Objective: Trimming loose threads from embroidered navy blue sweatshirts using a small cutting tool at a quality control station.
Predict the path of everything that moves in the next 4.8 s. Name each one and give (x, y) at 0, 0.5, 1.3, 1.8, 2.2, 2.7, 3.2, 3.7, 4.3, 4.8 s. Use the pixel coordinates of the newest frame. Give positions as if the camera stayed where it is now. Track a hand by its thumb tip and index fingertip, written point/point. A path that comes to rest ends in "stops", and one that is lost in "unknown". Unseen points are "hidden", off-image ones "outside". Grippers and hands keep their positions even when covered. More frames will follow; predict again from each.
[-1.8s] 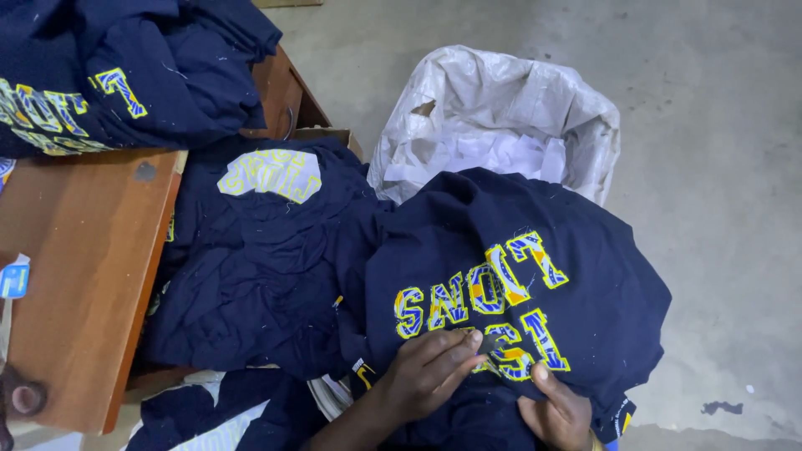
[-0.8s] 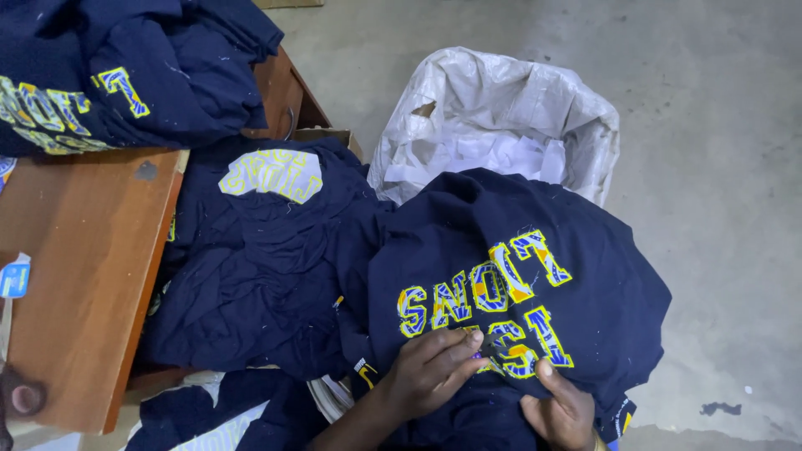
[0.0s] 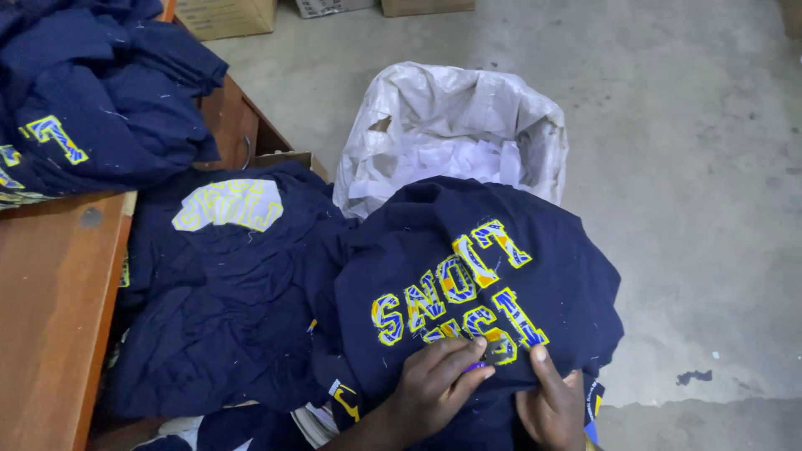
navy sweatshirt with ISK LIONS lettering: (471, 293) (478, 287) (482, 284) (484, 284) (478, 286) (487, 285) (490, 284) (488, 286) stops
purple thread snips: (484, 357) (494, 351) (524, 324) (515, 328) (507, 351) (511, 306) (515, 311) (512, 313) (509, 309) (504, 302)
left hand: (489, 369)/(481, 348) (495, 362)/(499, 346) (508, 323)/(530, 318) (508, 327)/(528, 326) (508, 360)/(507, 339) (501, 310)/(514, 298) (505, 310)/(519, 300) (503, 309)/(516, 303) (500, 308)/(513, 298) (494, 307)/(507, 294)
right hand: (536, 344)/(530, 319) (544, 348)/(539, 314) (538, 356)/(534, 330) (539, 336)/(534, 314) (543, 349)/(542, 326) (515, 342)/(527, 298) (526, 336)/(535, 295) (527, 339)/(537, 301) (529, 343)/(542, 303) (527, 346)/(538, 307)

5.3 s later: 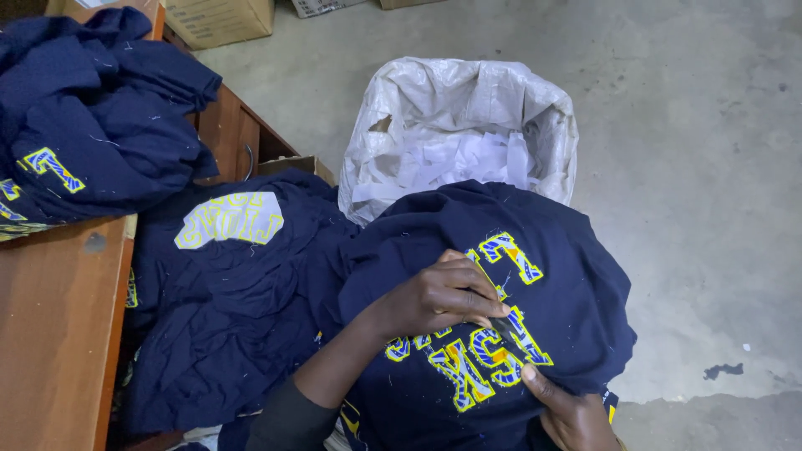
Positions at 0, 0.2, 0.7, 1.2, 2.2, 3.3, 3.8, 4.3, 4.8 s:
navy sweatshirt with ISK LIONS lettering: (484, 303) (485, 304) (485, 304) (484, 304) (483, 316) (479, 313) (483, 315) (486, 313) (472, 335)
purple thread snips: (500, 323) (500, 324) (499, 321) (496, 334) (492, 336) (496, 334) (506, 330) (492, 346) (412, 373)
left hand: (491, 326)/(504, 315) (492, 326)/(506, 315) (493, 323)/(500, 317) (490, 340)/(495, 318) (482, 334)/(493, 324) (497, 344)/(507, 327) (498, 331)/(513, 327) (488, 353)/(496, 330) (438, 371)/(430, 380)
right hand: (529, 362)/(539, 324) (530, 364)/(537, 327) (530, 369)/(530, 330) (528, 378)/(526, 340) (535, 380)/(517, 347) (528, 396)/(529, 348) (531, 388)/(528, 342) (551, 380)/(536, 336) (513, 391)/(481, 374)

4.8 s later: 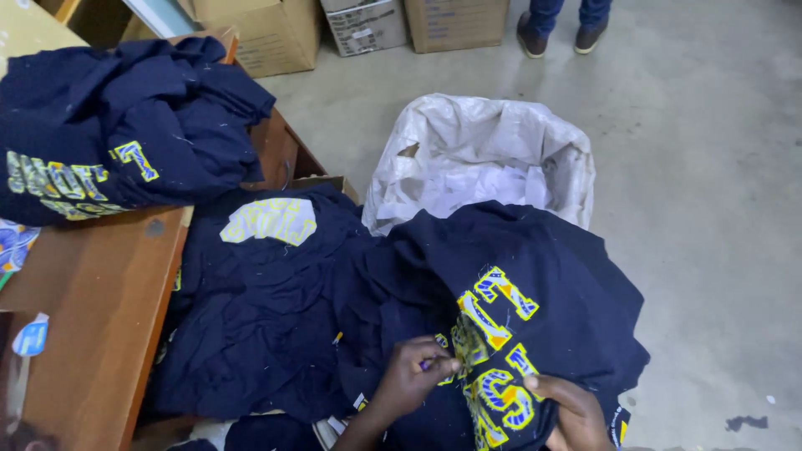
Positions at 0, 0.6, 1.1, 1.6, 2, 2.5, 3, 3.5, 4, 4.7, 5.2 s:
navy sweatshirt with ISK LIONS lettering: (491, 328) (502, 319) (501, 354) (499, 341) (498, 336) (501, 340) (501, 338) (500, 340) (500, 340) (505, 336) (508, 332)
purple thread snips: (434, 361) (373, 329) outside (510, 380) (447, 310) (484, 326) (485, 325) (482, 336) (488, 336) (458, 322) (435, 311)
left hand: (458, 360)/(450, 369) (402, 321)/(397, 331) outside (530, 390)/(540, 398) (455, 321)/(438, 278) (485, 332)/(485, 311) (484, 330)/(487, 311) (489, 345)/(488, 322) (488, 342)/(486, 325) (511, 360)/(520, 330) (427, 303)/(459, 311)
right hand: (528, 380)/(498, 367) (576, 371)/(553, 334) (533, 347)/(535, 298) (548, 380)/(545, 348) (547, 373)/(537, 350) (555, 383)/(546, 362) (559, 389)/(549, 364) (556, 385)/(550, 355) (555, 384)/(550, 358) (563, 399)/(562, 359) (560, 372)/(546, 372)

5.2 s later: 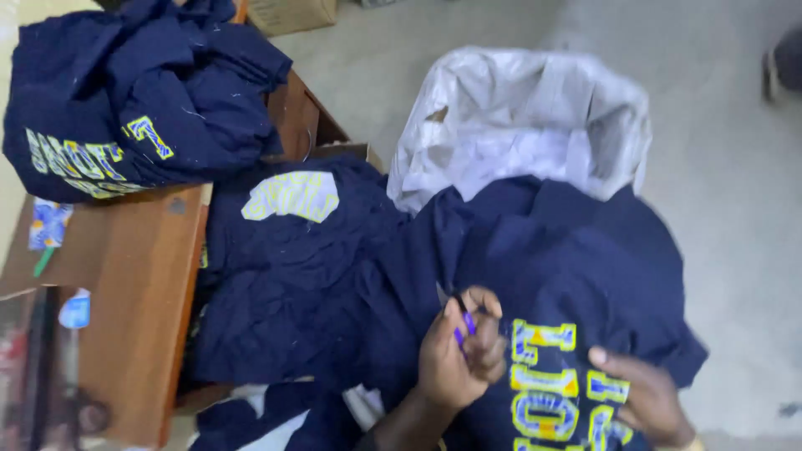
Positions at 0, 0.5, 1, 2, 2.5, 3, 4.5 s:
purple thread snips: (461, 317) (463, 332) (513, 332) (503, 333) (503, 332) (505, 352) (522, 345)
left hand: (453, 308)/(490, 318) (486, 324)/(481, 328) (514, 340)/(517, 317) (500, 342)/(503, 317) (499, 330)/(506, 322) (509, 358)/(507, 339) (523, 357)/(530, 336)
right hand: (591, 372)/(575, 370) (592, 381)/(580, 371) (588, 376)/(572, 374) (595, 370)/(572, 371) (597, 367)/(557, 356) (595, 368)/(562, 359) (589, 377)/(573, 358)

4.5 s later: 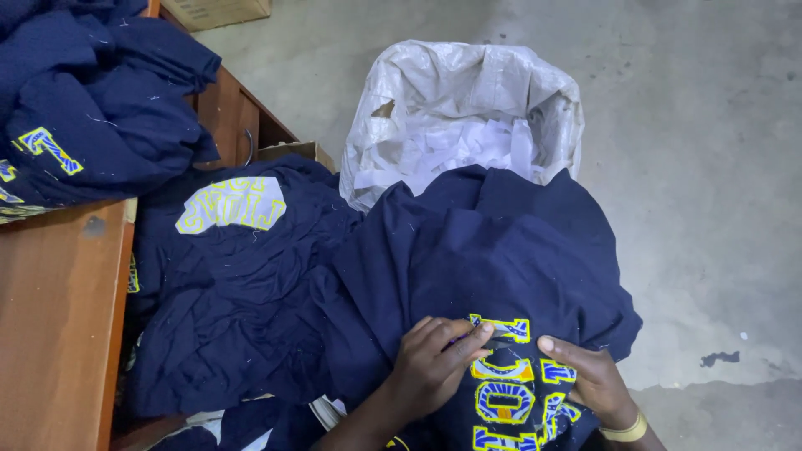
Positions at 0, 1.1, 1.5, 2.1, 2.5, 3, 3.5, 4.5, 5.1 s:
purple thread snips: (484, 337) (496, 360) (499, 362) (474, 364) (478, 351) (474, 347) (467, 350) (463, 350) (451, 426)
left hand: (486, 348)/(490, 328) (500, 381)/(499, 356) (498, 374)/(497, 346) (477, 371)/(477, 353) (482, 360)/(482, 341) (479, 350)/(485, 342) (477, 356)/(476, 342) (466, 361)/(466, 340) (488, 414)/(470, 388)
right hand: (552, 354)/(536, 338) (552, 355)/(550, 306) (544, 391)/(512, 331) (560, 376)/(515, 341) (560, 377)/(535, 346) (561, 382)/(532, 349) (569, 385)/(522, 352) (564, 359)/(547, 348) (537, 354)/(507, 333)

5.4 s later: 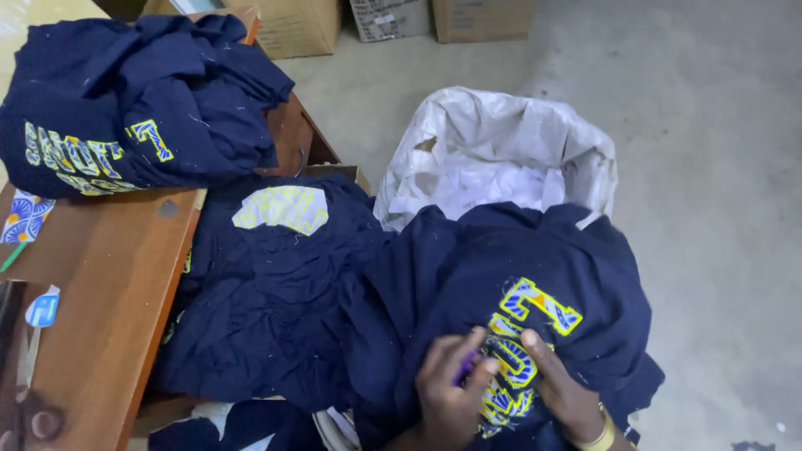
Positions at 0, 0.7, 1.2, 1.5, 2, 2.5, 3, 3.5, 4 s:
purple thread snips: (471, 362) (491, 348) (494, 337) (488, 346) (480, 331) (486, 324) (480, 326) (486, 321) (488, 319)
left hand: (495, 365)/(485, 339) (500, 345)/(488, 325) (494, 338)/(490, 319) (497, 347)/(487, 324) (479, 334)/(486, 323) (484, 325)/(492, 313) (493, 336)/(494, 316) (495, 324)/(502, 311) (493, 326)/(503, 313)
right hand: (531, 378)/(530, 340) (534, 388)/(533, 357) (532, 388)/(537, 353) (531, 380)/(541, 345) (544, 378)/(535, 339) (531, 376)/(534, 336) (541, 377)/(529, 337) stops

